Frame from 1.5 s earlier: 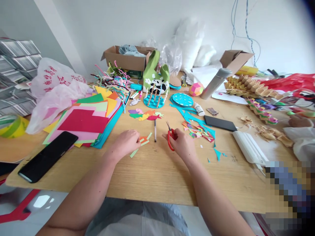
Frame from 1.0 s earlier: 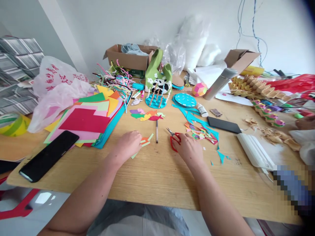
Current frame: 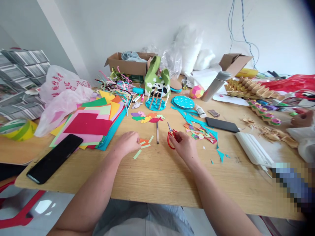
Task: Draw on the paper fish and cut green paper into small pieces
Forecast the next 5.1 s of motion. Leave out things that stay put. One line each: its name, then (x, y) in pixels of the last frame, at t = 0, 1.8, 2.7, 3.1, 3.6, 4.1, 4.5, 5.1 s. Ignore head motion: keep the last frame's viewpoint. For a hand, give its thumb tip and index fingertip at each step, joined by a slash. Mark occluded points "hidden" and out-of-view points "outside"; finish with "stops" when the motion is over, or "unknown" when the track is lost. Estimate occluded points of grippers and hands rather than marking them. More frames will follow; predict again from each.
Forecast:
red-handled scissors: (171, 136) (172, 135) (181, 134) (180, 134) (193, 129) (193, 129) (196, 129) (196, 129)
light green paper strip: hidden (145, 136) (173, 114) (174, 115) (181, 123) (181, 124) (182, 129) (181, 129)
left hand: (137, 145)/(137, 146) (142, 139)/(142, 142) (175, 117)/(172, 117) (176, 119)/(172, 118) (183, 126)/(180, 126) (184, 128)/(180, 128) (184, 132)/(181, 132) (182, 131)/(181, 131)
right hand: (170, 136)/(172, 138) (170, 135)/(171, 138) (178, 127)/(173, 136) (176, 128)/(174, 137) (184, 127)/(186, 128) (183, 128)/(186, 128) (187, 127)/(189, 127) (188, 126)/(190, 127)

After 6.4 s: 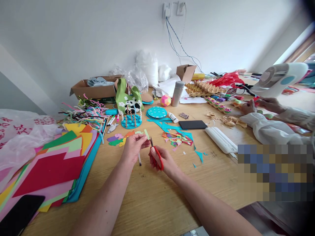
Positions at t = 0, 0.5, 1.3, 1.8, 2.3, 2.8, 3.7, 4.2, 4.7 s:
light green paper strip: (147, 134) (147, 135) (147, 136) (147, 136) (147, 135) (147, 136) (148, 137) (145, 135) (139, 130)
left hand: (150, 136)/(148, 137) (151, 136)/(148, 138) (150, 137)/(148, 139) (151, 137)/(149, 139) (150, 137)/(149, 139) (150, 137)/(148, 140) (151, 139)/(150, 141) (147, 136)/(146, 137) (141, 132)/(140, 133)
right hand: (150, 148)/(151, 157) (149, 148)/(151, 158) (149, 147)/(152, 157) (150, 147)/(152, 157) (149, 148)/(153, 158) (149, 149)/(152, 158) (149, 149)/(153, 157) (156, 141)/(153, 157) (153, 148)/(159, 152)

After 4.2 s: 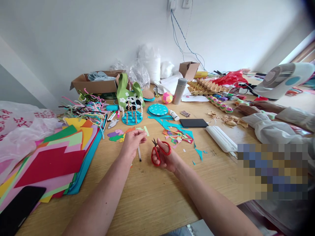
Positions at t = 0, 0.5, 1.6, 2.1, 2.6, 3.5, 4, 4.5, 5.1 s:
red-handled scissors: (159, 150) (161, 148) (155, 140) (171, 163) (178, 146) (163, 136) (156, 145) stops
light green paper strip: (146, 131) (140, 127) (116, 121) (120, 121) (135, 126) (154, 138) (147, 134) (147, 136) (145, 137)
left hand: (148, 133)/(147, 134) (142, 128)/(141, 129) (122, 122)/(119, 125) (126, 122)/(122, 125) (138, 126)/(135, 130) (157, 140)/(156, 141) (149, 133)/(148, 135) stops
right hand: (156, 137)/(154, 154) (153, 145)/(159, 149) (154, 141)/(156, 141) (159, 161)/(152, 162) (153, 144)/(155, 146) (155, 136)/(160, 136) (148, 140)/(152, 149) (145, 144)/(152, 151) (145, 144)/(154, 151)

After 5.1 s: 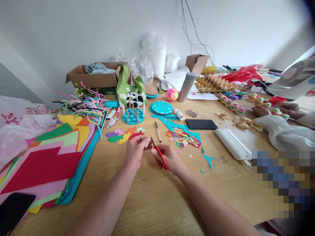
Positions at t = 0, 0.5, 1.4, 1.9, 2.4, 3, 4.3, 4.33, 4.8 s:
red-handled scissors: (158, 153) (157, 154) (158, 154) (166, 166) (174, 174) (175, 173) (187, 180) (190, 179) (191, 181)
light green paper strip: (148, 142) (147, 143) (148, 143) (157, 151) (163, 159) (162, 159) (151, 156) stops
left hand: (151, 138)/(150, 139) (151, 139)/(150, 140) (151, 139)/(150, 142) (161, 148)/(160, 150) (168, 155)/(167, 158) (166, 154)/(165, 156) (153, 156)/(151, 155) stops
right hand: (148, 151)/(157, 158) (147, 151)/(154, 159) (147, 150)/(155, 158) (155, 158)/(163, 170) (163, 165)/(170, 180) (168, 161)/(170, 179) (182, 162)/(182, 183) (182, 163)/(182, 184) (187, 162)/(187, 181)

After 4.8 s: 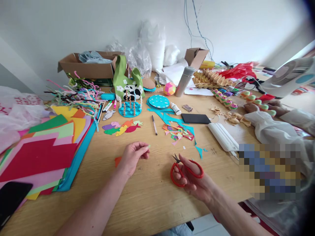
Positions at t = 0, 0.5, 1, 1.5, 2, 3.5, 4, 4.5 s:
red-handled scissors: (183, 168) (176, 178) (181, 162) (162, 151) (162, 158) (160, 159) stops
light green paper strip: (148, 147) (160, 162) (153, 151) (146, 146) stops
left hand: (150, 147)/(149, 147) (161, 162)/(160, 161) (156, 152)/(153, 152) (149, 146)/(147, 145) (148, 145)/(145, 145) (149, 146)/(147, 147) (149, 147)/(148, 148) (150, 147)/(149, 149)
right hand: (180, 152)/(180, 168) (169, 160)/(170, 186) (168, 158)/(171, 165) (150, 147)/(159, 156) (149, 157)/(160, 164) (148, 160)/(157, 165) stops

